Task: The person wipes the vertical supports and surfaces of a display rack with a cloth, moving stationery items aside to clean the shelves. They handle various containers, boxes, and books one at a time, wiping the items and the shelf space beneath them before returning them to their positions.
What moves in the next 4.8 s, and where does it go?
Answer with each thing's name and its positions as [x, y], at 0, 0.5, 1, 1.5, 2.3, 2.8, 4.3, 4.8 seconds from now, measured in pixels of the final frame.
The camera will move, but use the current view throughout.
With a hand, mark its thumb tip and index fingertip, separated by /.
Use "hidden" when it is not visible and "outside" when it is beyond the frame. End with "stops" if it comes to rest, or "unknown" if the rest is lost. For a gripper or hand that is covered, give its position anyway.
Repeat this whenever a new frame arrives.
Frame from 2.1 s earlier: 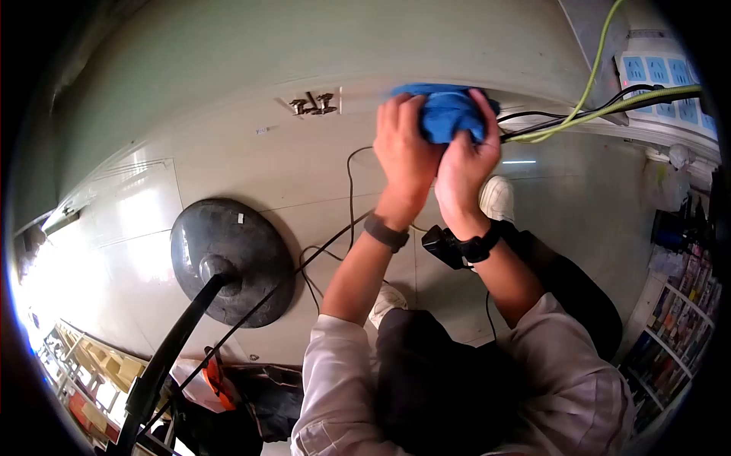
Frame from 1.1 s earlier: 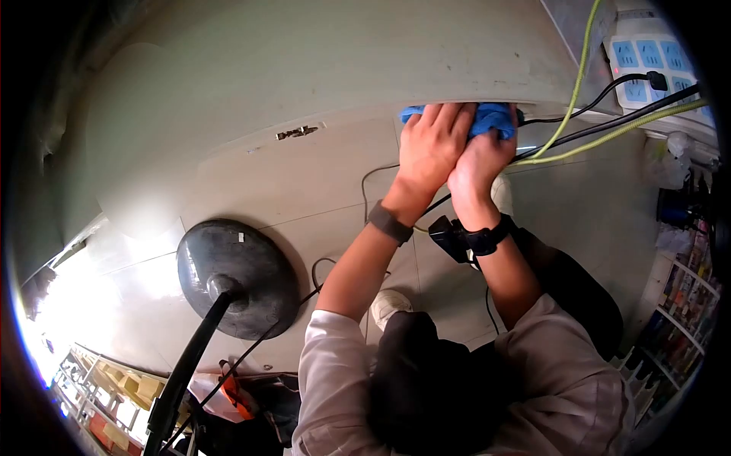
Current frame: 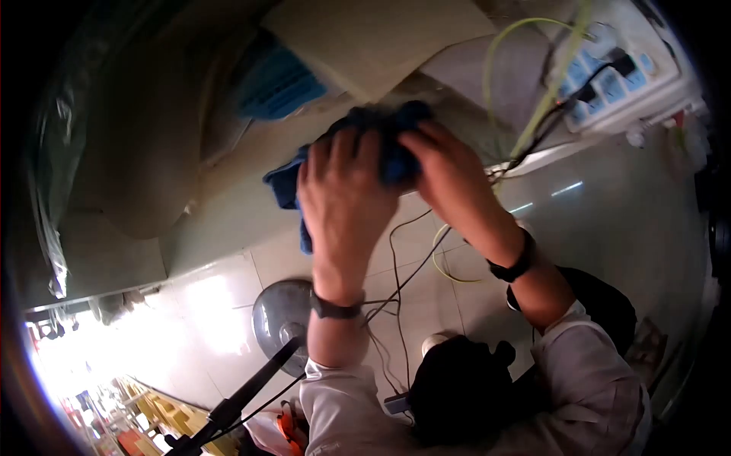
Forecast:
blue cleaning cloth: [365, 146] [393, 214] [711, 214] hidden hidden hidden hidden hidden
left hand: [381, 174]/[377, 130] [393, 228]/[373, 207] unknown
right hand: [416, 163]/[399, 137] [417, 218]/[413, 206] unknown

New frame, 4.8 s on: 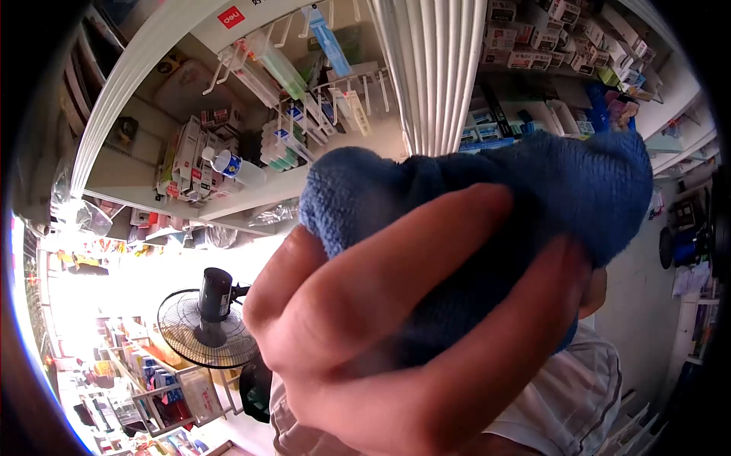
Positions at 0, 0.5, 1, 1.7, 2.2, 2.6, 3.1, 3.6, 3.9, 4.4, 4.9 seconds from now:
blue cleaning cloth: [480, 228] [448, 139] [162, 120] [150, 32] [101, 79] [86, 126] [95, 115] [95, 106] [91, 118] [101, 93] [126, 52]
left hand: [533, 251]/[426, 246] [503, 171]/[333, 89] [171, 82]/[64, 136] [127, 35]/[129, 7] [98, 96]/[99, 56] [79, 133]/[80, 113] [74, 135]/[78, 129] [85, 116]/[87, 107] [71, 135]/[78, 123] [86, 105]/[90, 90] [106, 74]/[103, 56]
right hand: [441, 248]/[460, 188] [409, 218]/[411, 139] [231, 172]/[166, 101] [161, 10]/outside [95, 101]/[121, 70] [81, 129]/[89, 114] [101, 105]/[105, 97] [93, 99]/[97, 94] [95, 93]/[100, 90] [96, 91]/[102, 85] [138, 43]/[140, 34]

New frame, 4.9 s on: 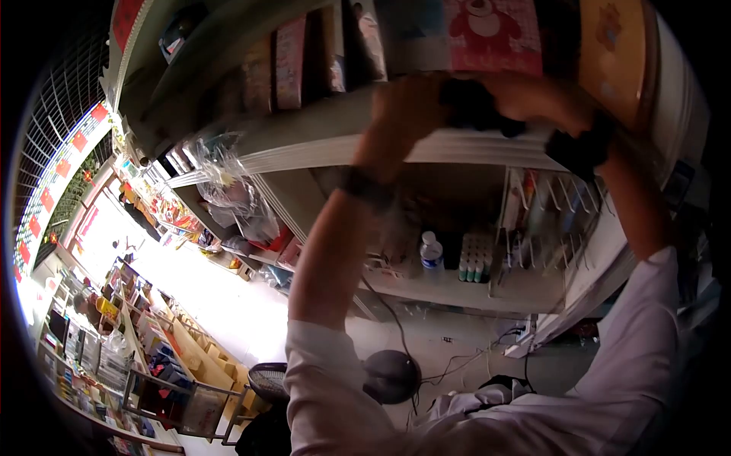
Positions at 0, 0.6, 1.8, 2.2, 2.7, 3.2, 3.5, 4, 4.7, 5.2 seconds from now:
blue cleaning cloth: [471, 105] [570, 112] [586, 122] [586, 127] [476, 134] [465, 149] [546, 166] [693, 211] hidden [708, 200]
left hand: [449, 105]/[444, 81] [563, 107]/[565, 85] [569, 122]/[583, 89] [578, 141]/[607, 121] [465, 168]/[486, 144] [458, 184]/[443, 154] [528, 196]/[540, 165] [676, 224]/[696, 209] unknown
right hand: [485, 109]/[478, 98] [578, 113]/[576, 112] [606, 121]/[586, 101] [617, 163]/[610, 122] [512, 166]/[491, 135] [484, 181]/[472, 154] [562, 198]/[560, 170] [689, 236]/[701, 221] unknown

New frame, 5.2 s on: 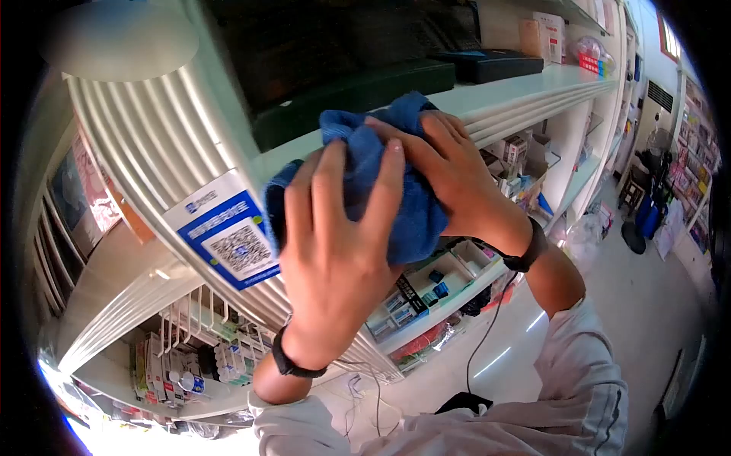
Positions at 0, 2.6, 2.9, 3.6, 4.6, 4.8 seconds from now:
blue cleaning cloth: [365, 182] hidden hidden [478, 138] [599, 88] [583, 73]

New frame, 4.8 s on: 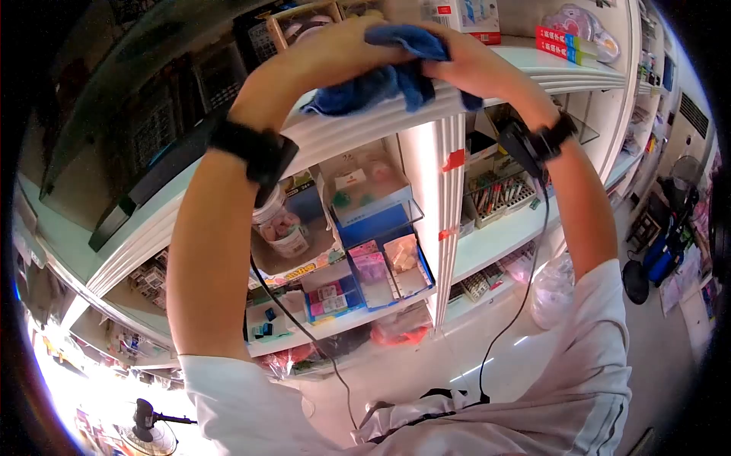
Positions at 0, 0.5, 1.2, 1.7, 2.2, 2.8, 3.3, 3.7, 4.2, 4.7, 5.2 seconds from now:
blue cleaning cloth: [394, 68] [421, 61] [385, 70] [364, 82] [447, 56] [474, 52] [511, 56] [510, 56] [517, 61] [527, 63] [545, 76]
left hand: [406, 61]/[399, 45] [413, 68]/[395, 55] [356, 81]/[349, 71] [344, 88]/[346, 69] [444, 61]/[434, 39] [480, 59]/[474, 41] [509, 62]/[513, 47] [505, 61]/[502, 49] [523, 64]/[513, 53] [523, 63]/[518, 48] [534, 79]/[549, 53]
right hand: [421, 68]/[409, 43] [434, 65]/[433, 52] [392, 66]/[395, 60] [381, 82]/[382, 68] [465, 59]/[458, 50] [495, 56]/[484, 47] [536, 60]/[530, 51] [535, 68]/[529, 57] [546, 66]/[542, 58] [548, 66]/[536, 53] [559, 87]/[548, 59]

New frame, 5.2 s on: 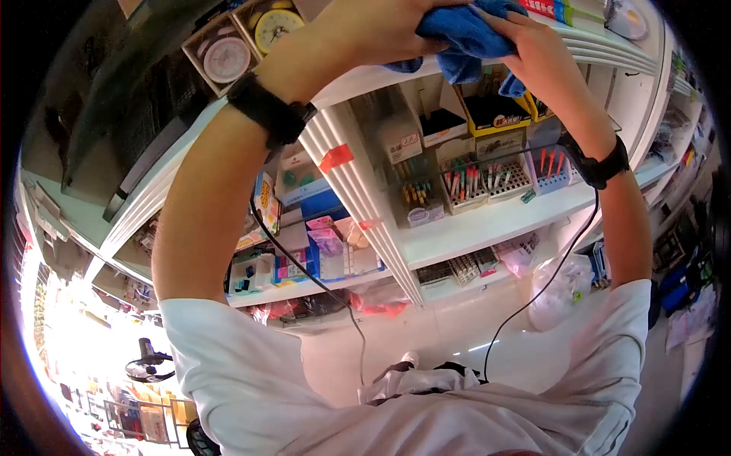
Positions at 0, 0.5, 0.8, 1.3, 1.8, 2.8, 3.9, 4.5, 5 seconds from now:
blue cleaning cloth: [466, 36] [374, 74] [225, 139] [148, 207] [175, 219] [265, 156] [502, 224] [449, 241] [483, 230]
left hand: [432, 45]/[465, 1] [325, 88]/[352, 38] [204, 154]/[193, 109] [145, 205]/[123, 190] [150, 203]/[134, 196] [244, 141]/[230, 115] [492, 242]/[505, 219] [440, 263]/[448, 235] [477, 246]/[485, 226]
right hand: [502, 51]/[481, 12] [420, 65]/[391, 32] [259, 120]/[223, 95] [160, 189]/[135, 173] [187, 181]/[147, 175] [304, 104]/[249, 87] [511, 235]/[507, 218] [459, 251]/[448, 237] [494, 246]/[488, 227]

